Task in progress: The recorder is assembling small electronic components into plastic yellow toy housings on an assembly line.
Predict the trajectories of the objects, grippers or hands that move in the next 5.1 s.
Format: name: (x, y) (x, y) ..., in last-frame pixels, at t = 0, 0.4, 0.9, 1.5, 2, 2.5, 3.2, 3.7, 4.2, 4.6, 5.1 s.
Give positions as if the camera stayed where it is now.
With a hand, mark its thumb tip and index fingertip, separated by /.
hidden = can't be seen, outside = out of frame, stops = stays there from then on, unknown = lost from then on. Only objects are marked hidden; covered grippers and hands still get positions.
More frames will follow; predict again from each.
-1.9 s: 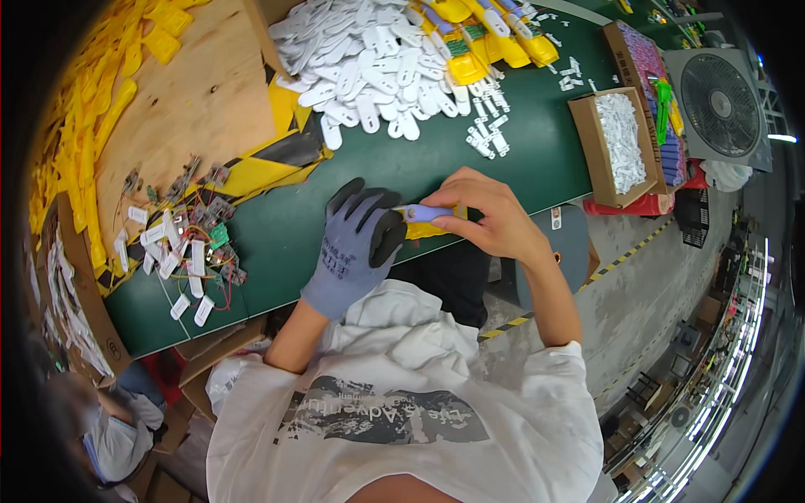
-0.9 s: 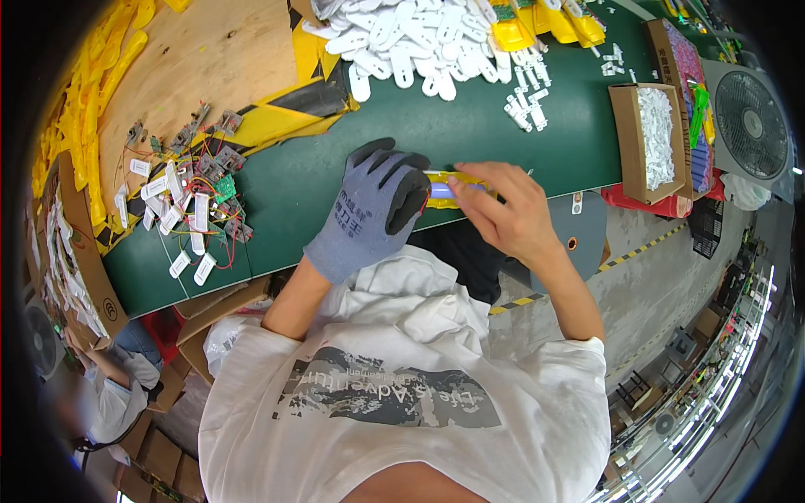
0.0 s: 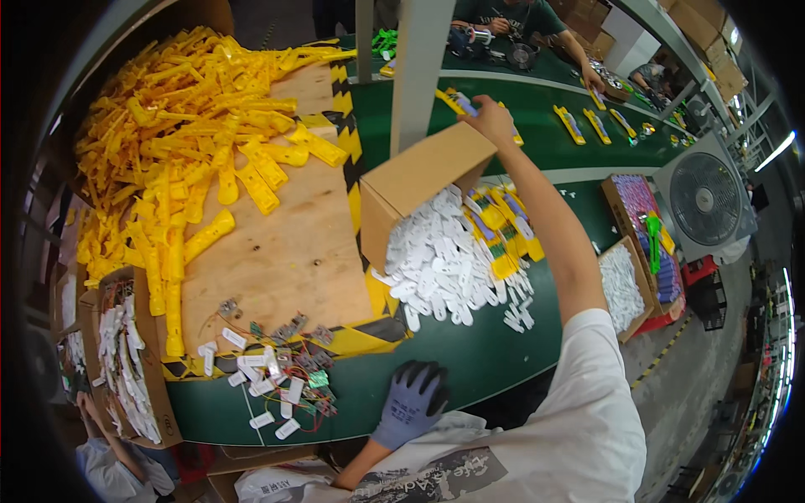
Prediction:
yellow housing with battery: (458, 103) (437, 118) (461, 120) (461, 120) (461, 120) (461, 120) (461, 120) (461, 120) (461, 120) (461, 136) (549, 131)
yellow housing with battery: hidden (508, 222) (529, 216) (512, 175) (535, 186) (490, 323) (476, 138) (367, 139) (493, 130) stops
left hand: (442, 396)/(443, 372) (440, 397)/(442, 374) (430, 392)/(434, 368) (425, 383)/(426, 365) (456, 379)/(451, 350) (491, 330)/(489, 323) (432, 413)/(428, 386) (432, 418)/(425, 399) (440, 414)/(430, 392) (440, 407)/(429, 386) (425, 405)/(420, 381)
right hand: (459, 117)/(476, 100) (433, 129)/(451, 117) (527, 205)/(531, 198) (513, 146)/(518, 147) (571, 179)/(556, 182) (521, 355)/(523, 323) (465, 135)/(474, 137) (354, 141)/(372, 147) (407, 115)/(414, 132) (432, 114)/(431, 111) (550, 480)/(551, 477)

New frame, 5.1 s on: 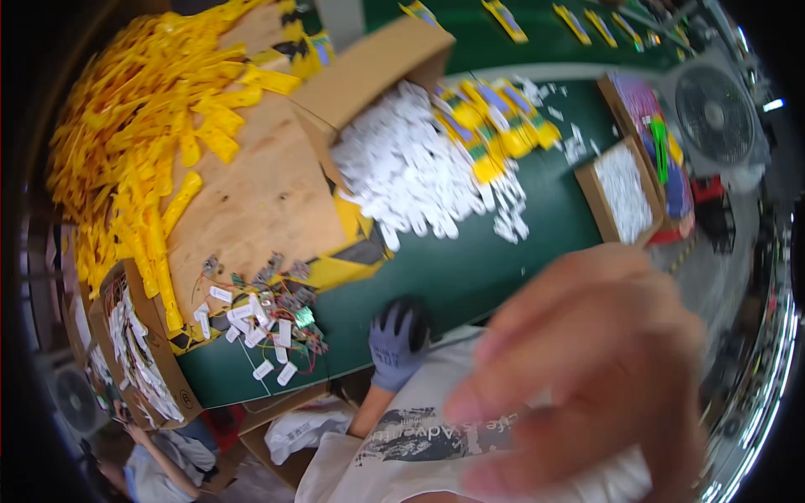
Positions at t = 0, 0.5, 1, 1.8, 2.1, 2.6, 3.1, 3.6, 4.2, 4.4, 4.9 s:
bunch of purple batteries: hidden hidden hidden (674, 202) (690, 206) (625, 191) (568, 187) stops
yellow toy housing: hidden hidden hidden hidden hidden hidden hidden (159, 361) (159, 361) (159, 361) (161, 293)
left hand: (422, 330)/(414, 305) (408, 318)/(408, 298) (395, 310)/(396, 298) (394, 313)/(397, 298) (396, 313)/(400, 300) (407, 316)/(407, 298) (421, 316)/(419, 296) (270, 321)/(250, 306) (200, 199)/(177, 179) (204, 217)/(189, 188) (181, 241)/(153, 235)
right hand: (506, 484)/(512, 477) (660, 266)/(652, 261) (680, 198)/(690, 204) (679, 195)/(682, 208) (699, 193)/(701, 204) (649, 160)/(651, 169) (595, 173)/(603, 172) (559, 239)/(559, 239) (560, 242)/(559, 244) (564, 242)/(562, 244) (385, 308)/(381, 293)

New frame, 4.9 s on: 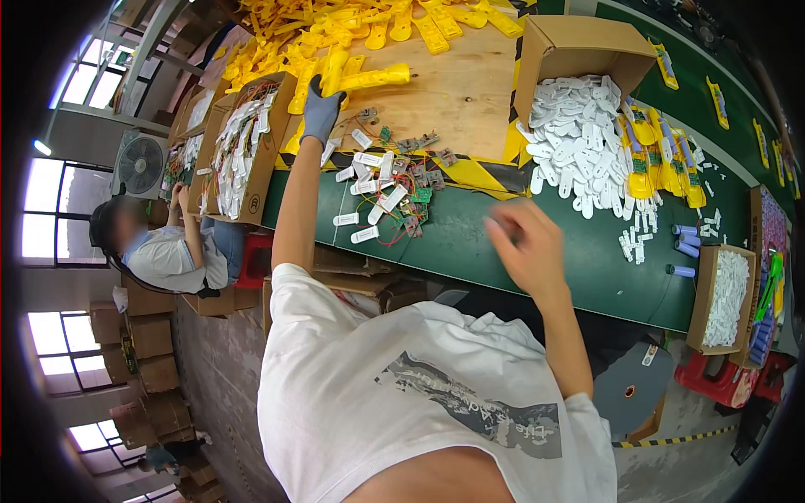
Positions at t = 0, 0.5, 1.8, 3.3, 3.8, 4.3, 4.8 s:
yellow toy housing: (332, 75) (266, 111) (580, 201) (621, 272) (584, 287) (573, 291) (571, 270)
green circuit board with wires: (447, 157) (434, 152) (570, 317) (580, 316) (569, 302) (571, 296) (585, 308)
left hand: (344, 93)/(320, 76) (311, 115)/(279, 99) (544, 210)/(555, 201) (574, 289)/(582, 250) (555, 266)/(567, 251) (563, 270)/(580, 251) (565, 292)/(586, 268)
right hand: (494, 228)/(498, 215) (439, 162)/(436, 144) (557, 330)/(566, 296) (583, 290)/(590, 291) (561, 289)/(570, 281) (562, 287)/(583, 261) (562, 294)/(588, 271)

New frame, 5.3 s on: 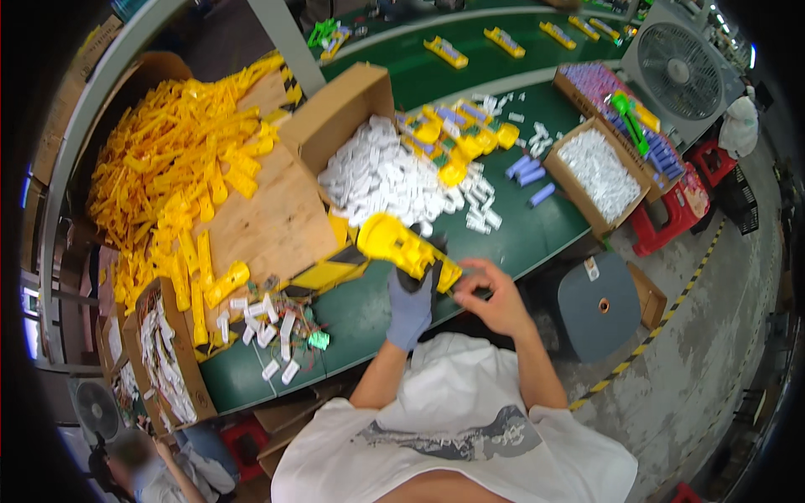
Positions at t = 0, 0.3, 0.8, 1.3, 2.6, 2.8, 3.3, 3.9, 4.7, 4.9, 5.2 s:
yellow toy housing: (407, 250) (422, 240) (398, 236) (415, 260) (449, 283) (449, 283) (452, 284) (449, 286) (446, 286) (448, 286) (440, 289)
green circuit board with wires: (475, 289) (479, 290) (509, 324) (486, 279) (450, 267) (450, 268) (454, 273) (451, 272) (446, 272) (448, 273) (440, 276)
left hand: (434, 268)/(416, 253) (439, 267)/(420, 245) (419, 251)/(398, 230) (423, 279)/(407, 246) (441, 272)/(449, 270) (439, 271)/(449, 270) (444, 275)/(451, 272) (439, 276)/(446, 271) (436, 281)/(438, 268) (439, 282)/(440, 269) (432, 281)/(439, 276)
right hand: (460, 298)/(461, 265) (468, 294)/(465, 271) (504, 334)/(505, 310) (485, 275)/(483, 265) (460, 261)/(459, 258) (463, 268)/(460, 263) (466, 278)/(464, 268) (463, 275)/(460, 269) (459, 269)/(460, 274) (461, 269)/(461, 274) (454, 276)/(454, 280)

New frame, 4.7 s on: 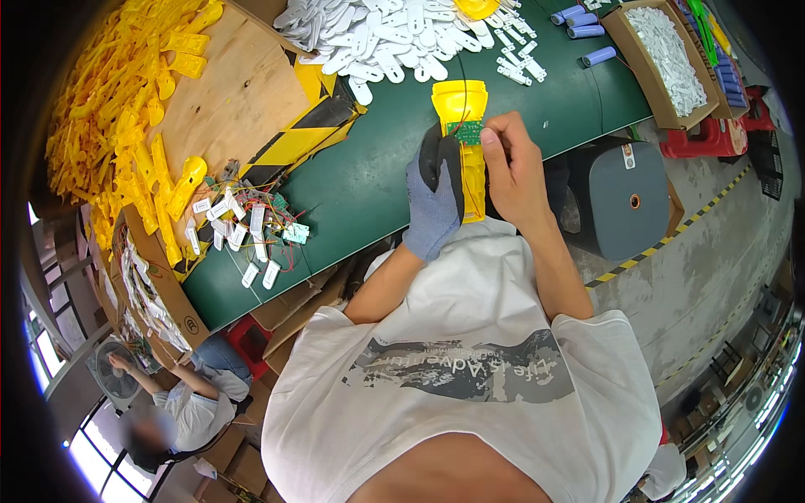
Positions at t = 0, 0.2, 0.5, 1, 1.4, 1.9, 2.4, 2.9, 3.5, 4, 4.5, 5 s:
yellow toy housing: (465, 151) (469, 151) (458, 155) (465, 151) (451, 152) (434, 156) (445, 158) (442, 160) (443, 158) (446, 153) (444, 157) (415, 134)
green circuit board with wires: (467, 132) (470, 134) (458, 138) (462, 130) (442, 132) (422, 133) (434, 135) (430, 142) (439, 142) (452, 145) (442, 140) (385, 109)
small white plastic slider: hidden hidden hidden hidden hidden (473, 28) (473, 145) (449, 134) (454, 137) (462, 142) (457, 136) (405, 103)
left hand: (453, 144)/(454, 126) (457, 146)/(457, 127) (446, 143)/(456, 136) (457, 134)/(461, 129) (443, 133)/(440, 121) (424, 135)/(422, 119) (434, 137)/(431, 119) (433, 145)/(419, 132) (440, 147)/(428, 130) (453, 161)/(441, 136) (448, 149)/(432, 130) (393, 111)/(374, 101)
right hand: (487, 130)/(487, 137) (490, 130)/(488, 136) (478, 139)/(477, 144) (487, 134)/(489, 137) (482, 120)/(481, 125) (475, 43)/(486, 31) (470, 148)/(466, 145) (449, 154)/(441, 120) (461, 155)/(449, 124) (470, 160)/(459, 128) (467, 153)/(454, 123) (445, 187)/(446, 116)

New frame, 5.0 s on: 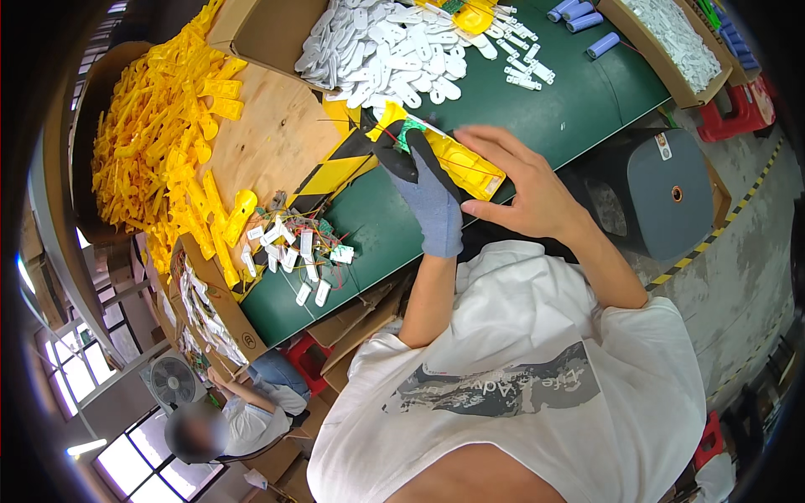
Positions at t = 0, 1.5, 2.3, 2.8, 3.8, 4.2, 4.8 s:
purple battery: (602, 45) (602, 47) (518, 148) (507, 158) (480, 156) stops
yellow toy housing: (441, 153) (493, 162) (497, 167) (486, 168) (491, 166) (467, 162) (467, 163)
green circuit board with wires: (410, 133) (465, 173) (470, 178) (470, 180) (470, 184) (446, 183) (446, 183)
left hand: (415, 135)/(399, 128) (477, 172)/(472, 149) (481, 173)/(480, 156) (481, 181)/(475, 170) (487, 177)/(480, 161) (464, 175)/(454, 158) (464, 176)/(453, 159)
right hand: (474, 201)/(465, 133) (618, 55)/(604, 35) (530, 154)/(536, 139) (519, 165)/(507, 151) (558, 59)/(554, 45) (534, 83)/(540, 72) (533, 108)/(533, 97)

